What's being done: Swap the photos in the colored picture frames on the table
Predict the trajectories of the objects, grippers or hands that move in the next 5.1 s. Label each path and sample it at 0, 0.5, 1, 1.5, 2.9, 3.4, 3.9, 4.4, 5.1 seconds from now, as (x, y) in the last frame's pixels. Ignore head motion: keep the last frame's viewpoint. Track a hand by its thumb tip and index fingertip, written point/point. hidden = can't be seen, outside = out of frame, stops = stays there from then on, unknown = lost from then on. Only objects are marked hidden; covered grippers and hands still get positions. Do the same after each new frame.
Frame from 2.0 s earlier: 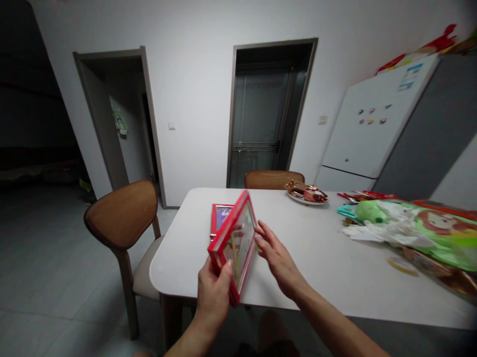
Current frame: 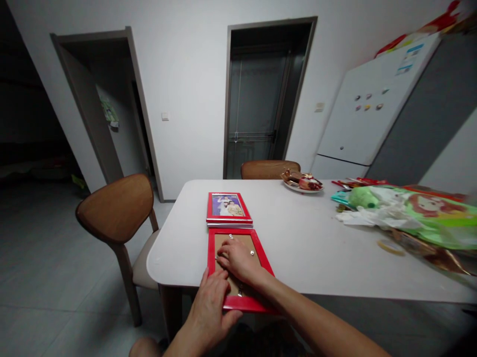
red picture frame: (237, 266) (238, 265) (238, 260) (238, 257) (247, 254) (248, 252) (249, 253) (250, 259) (245, 260)
brown frame backing board: (238, 265) (237, 265) (238, 259) (238, 256) (189, 254) (180, 255) stops
photo of couple with red dress: hidden hidden hidden hidden (243, 252) (237, 242) (209, 250) (215, 257) (214, 251)
left hand: (237, 313)/(234, 288) (238, 313)/(234, 293) (236, 304)/(233, 286) (232, 299)/(232, 271) (203, 259)/(200, 244) (255, 268)/(257, 246) (193, 260)/(186, 243) (196, 277)/(197, 256) (209, 276)/(221, 259)

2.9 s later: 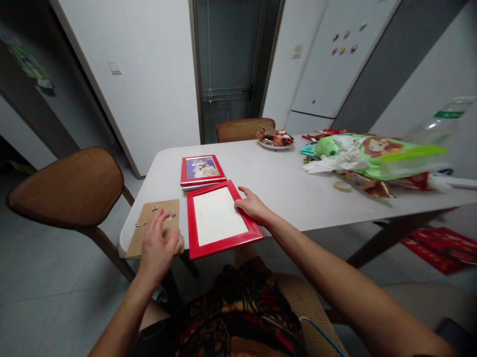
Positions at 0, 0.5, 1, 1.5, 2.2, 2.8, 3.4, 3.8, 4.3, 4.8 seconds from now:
red picture frame: (219, 215) (214, 214) (220, 214) (223, 220) (213, 222) stops
brown frame backing board: (155, 227) (145, 231) stops
photo of couple with red dress: (218, 214) (209, 206) (181, 219) (189, 224) (188, 219) (204, 209) (220, 216) stops
left hand: (176, 229)/(172, 215) (227, 227)/(228, 206) (165, 232)/(156, 217) (172, 246)/(170, 227) (186, 242)/(196, 225) (189, 222)/(187, 209) (206, 248)/(207, 226) (208, 249)/(210, 230) stops
right hand: (236, 204)/(238, 187) (224, 200)/(224, 182) (240, 206)/(236, 192) (242, 210)/(238, 202) (219, 217)/(213, 207) (222, 202)/(217, 199) (230, 202)/(222, 197) (229, 201)/(225, 200) (226, 206)/(230, 197) (230, 204)/(229, 199)

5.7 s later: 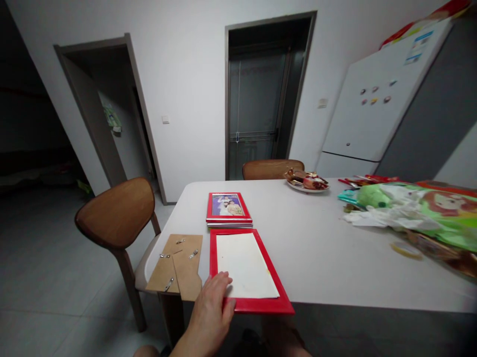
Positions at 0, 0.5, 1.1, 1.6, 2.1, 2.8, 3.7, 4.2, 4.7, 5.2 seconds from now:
left hand: (229, 300)/(234, 278) (229, 299)/(233, 279) (231, 300)/(231, 276) (235, 299)/(234, 274) (234, 301)/(235, 274) (234, 302)/(233, 272) (234, 302)/(232, 269) (234, 301)/(231, 269) (244, 319)/(237, 284) (234, 316)/(234, 299)

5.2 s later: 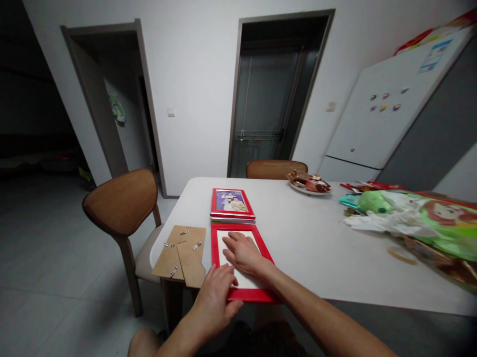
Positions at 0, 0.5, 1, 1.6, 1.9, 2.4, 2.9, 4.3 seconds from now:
brown frame backing board: (182, 254) (182, 253) (228, 255) (241, 259) stops
left hand: (237, 304)/(238, 289) (166, 279)/(168, 261) (219, 283)/(221, 263) (238, 288)/(235, 273) (244, 309)/(239, 280) (245, 306)/(239, 276) (244, 307)/(238, 275) (240, 307)/(235, 274)
right hand: (226, 248)/(226, 246) (181, 283)/(186, 262) (253, 274)/(238, 257) (261, 281)/(249, 266) (260, 266)/(251, 256) (257, 256)/(257, 261) (239, 241)/(235, 240) (225, 252)/(223, 256)

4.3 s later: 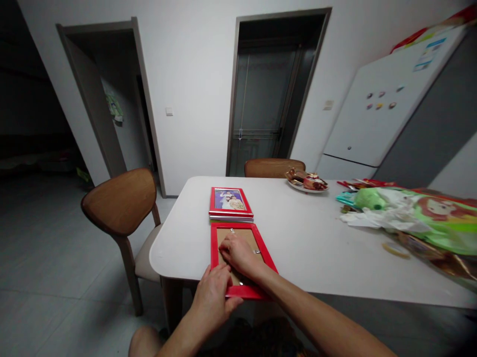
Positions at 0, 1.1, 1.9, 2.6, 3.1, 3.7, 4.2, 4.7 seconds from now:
red picture frame: (241, 258) (242, 258) (246, 253) (301, 247) (309, 240) (305, 242) stops
red picture frame: (230, 201) (230, 201) (230, 201) (230, 201) (230, 201) (229, 199) (230, 220) (248, 254)
purple wedding photo: (230, 200) (230, 200) (230, 200) (230, 200) (230, 200) (229, 198) (231, 218) hidden
left hand: (238, 301)/(234, 270) (236, 297)/(234, 268) (245, 290)/(246, 266) (281, 267)/(274, 241) (289, 265)/(289, 246) (230, 234)/(225, 228) (221, 229)/(218, 223) (257, 298)/(268, 278)
right hand: (224, 248)/(222, 253) (247, 303)/(239, 289) unknown

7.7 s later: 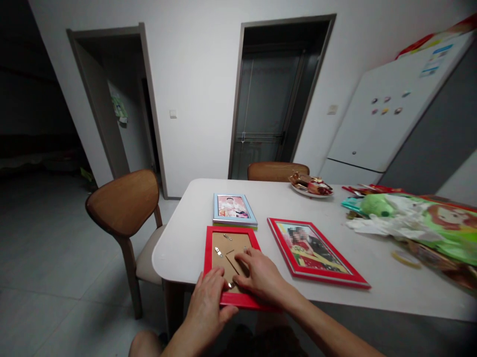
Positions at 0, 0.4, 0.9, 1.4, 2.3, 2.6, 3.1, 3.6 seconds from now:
red picture frame: (238, 265) (240, 266) (240, 265) (245, 263) (249, 265) stops
brown frame backing board: (236, 263) (238, 257) (190, 253) (191, 259) (177, 254) stops
purple wedding photo: hidden hidden (239, 263) (244, 262) (208, 259) (208, 262) (210, 262) (196, 250)
left hand: (231, 311)/(230, 290) (227, 282)/(219, 257) (178, 255)/(176, 244) (185, 258)/(185, 244) (186, 267)/(181, 247) (188, 277)/(187, 258) (197, 288)/(201, 263) (202, 277)/(213, 248)
right hand: (238, 273)/(237, 260) (245, 264)/(238, 248) (259, 256)/(258, 244) (265, 253)/(263, 233) (270, 254)/(269, 239) (268, 256)/(265, 246) (247, 258)/(243, 245) (213, 244)/(216, 221)

